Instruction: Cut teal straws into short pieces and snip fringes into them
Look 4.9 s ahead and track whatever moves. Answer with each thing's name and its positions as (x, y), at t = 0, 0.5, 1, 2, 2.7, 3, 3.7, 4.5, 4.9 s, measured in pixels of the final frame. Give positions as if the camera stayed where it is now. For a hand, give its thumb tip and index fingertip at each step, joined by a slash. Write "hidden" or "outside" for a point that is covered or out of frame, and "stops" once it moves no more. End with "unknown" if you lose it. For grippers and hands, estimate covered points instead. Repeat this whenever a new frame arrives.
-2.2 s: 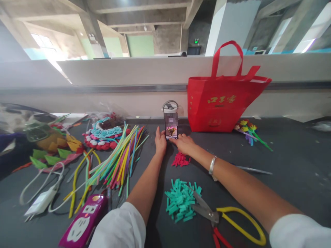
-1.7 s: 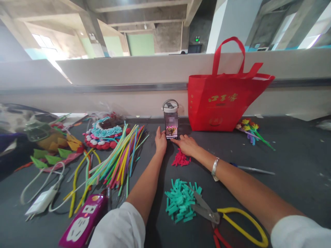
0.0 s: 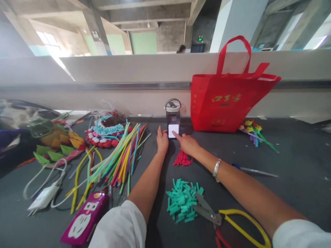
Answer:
right hand: (182, 145)/(173, 132) (181, 144)/(174, 131) (182, 143)/(174, 130) (183, 146)/(174, 133) (187, 149)/(177, 134) (182, 142)/(174, 130) (182, 149)/(173, 136) (216, 219)/(200, 197) (220, 215)/(205, 198)

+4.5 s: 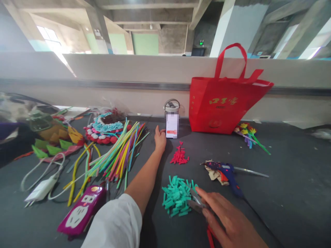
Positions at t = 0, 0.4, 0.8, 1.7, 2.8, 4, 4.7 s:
scissors with red and yellow handles: (206, 210) (206, 210) (206, 210) (217, 224) (257, 228) (221, 209) (228, 197)
short teal straw piece: hidden hidden hidden hidden hidden (201, 179) (208, 190)
left hand: (164, 134)/(158, 125) (162, 130)/(158, 123) (173, 167)/(180, 164) (191, 183)/(193, 180) (194, 193)/(196, 193) (196, 180)/(195, 178) (210, 197)/(204, 197)
right hand: (208, 211)/(194, 191) (212, 209)/(199, 193) (218, 211)/(208, 191) outside/(220, 217) outside/(253, 246) (236, 232)/(220, 201) (221, 211)/(218, 186)

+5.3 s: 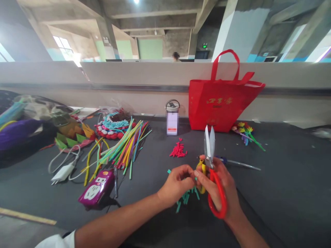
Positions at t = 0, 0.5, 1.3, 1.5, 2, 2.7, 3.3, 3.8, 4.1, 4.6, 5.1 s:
scissors with red and yellow handles: (210, 169) (201, 160) (199, 163) stops
short teal straw piece: (196, 178) (188, 171) (187, 175) (187, 175) (186, 174) (187, 169) (188, 172) stops
left hand: (198, 183)/(196, 183) (184, 179)/(185, 177) (185, 180)/(184, 177) (185, 180)/(184, 176) (186, 178)/(185, 176) (190, 171)/(184, 174) (190, 171)/(186, 174) (191, 173)/(187, 175) (189, 173)/(186, 174) (189, 175)/(187, 175) (189, 177)/(187, 175)
right hand: (195, 172)/(201, 159) (190, 165)/(193, 152) (190, 171)/(190, 155) (189, 171)/(189, 156) (189, 169)/(189, 156) stops

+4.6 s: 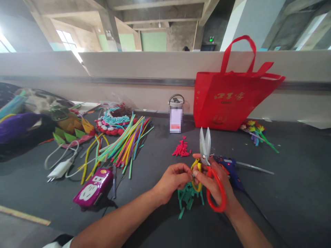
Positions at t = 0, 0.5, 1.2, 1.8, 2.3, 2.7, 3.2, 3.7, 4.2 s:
scissors with red and yellow handles: (206, 165) (206, 165) (206, 165) (207, 167) (195, 171) stops
short teal straw piece: (193, 176) (194, 176) (194, 177) (187, 163) (180, 161) (182, 164) (183, 162) (182, 160) (181, 159)
left hand: (194, 179)/(191, 178) (195, 180)/(192, 178) (196, 180)/(193, 179) (189, 169)/(186, 167) (183, 161)/(179, 161) (185, 164)/(183, 163) (185, 164)/(183, 162) (185, 164)/(182, 163) (182, 164)/(181, 164)
right hand: (195, 170)/(195, 156) (195, 170)/(196, 157) (196, 171)/(196, 157) (199, 169)/(201, 155) (196, 178)/(192, 160) (197, 180)/(192, 163) (198, 180)/(192, 165) (200, 180)/(193, 166) (198, 177)/(194, 164)

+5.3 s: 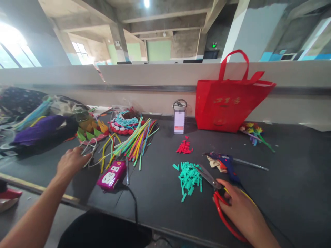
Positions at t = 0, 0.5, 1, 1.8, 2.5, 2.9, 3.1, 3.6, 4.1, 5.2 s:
scissors with red and yellow handles: (219, 189) (221, 190) (221, 190) (221, 190) (221, 190) (220, 190) (220, 189) (219, 188) (227, 186) (221, 184)
white charger with cable: hidden (70, 160) (73, 157) (128, 170) (95, 165) (87, 172) (88, 170) (84, 173) (88, 172) (88, 172)
short teal straw piece: hidden hidden hidden hidden hidden hidden hidden hidden (177, 167) (183, 162)
right hand: (218, 194)/(217, 181) (224, 198)/(220, 182) (224, 199)/(219, 185) (224, 199)/(219, 185) (223, 199)/(219, 185) (223, 198)/(218, 184) (224, 200)/(220, 186) (222, 199)/(219, 186) (229, 191)/(218, 181) (214, 186)/(212, 176)

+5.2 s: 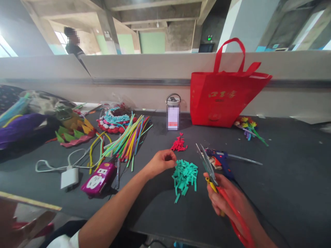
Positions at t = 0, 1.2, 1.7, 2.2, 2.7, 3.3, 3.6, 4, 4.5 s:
scissors with red and yellow handles: (216, 185) (191, 155) (193, 154) (189, 157) (191, 156) (190, 156) (190, 158) (182, 162) (181, 162)
short teal straw piece: (176, 162) (183, 161) (182, 157) (177, 153) (183, 163) (182, 162) (173, 147) (170, 145) (170, 145)
left hand: (175, 165)/(175, 163) (181, 163)/(181, 162) (180, 159)/(179, 159) (179, 157)/(178, 157) (184, 161)/(182, 163) (185, 164)/(181, 164) (173, 151)/(172, 150) (171, 150)/(170, 149) (172, 150)/(170, 149)
right hand: (209, 188)/(206, 175) (183, 159)/(187, 148) (184, 158)/(188, 147) (182, 159)/(186, 149) (183, 159)/(188, 148) (182, 159)/(187, 149) (181, 159)/(187, 147) (175, 166)/(179, 153) (176, 165)/(179, 154)

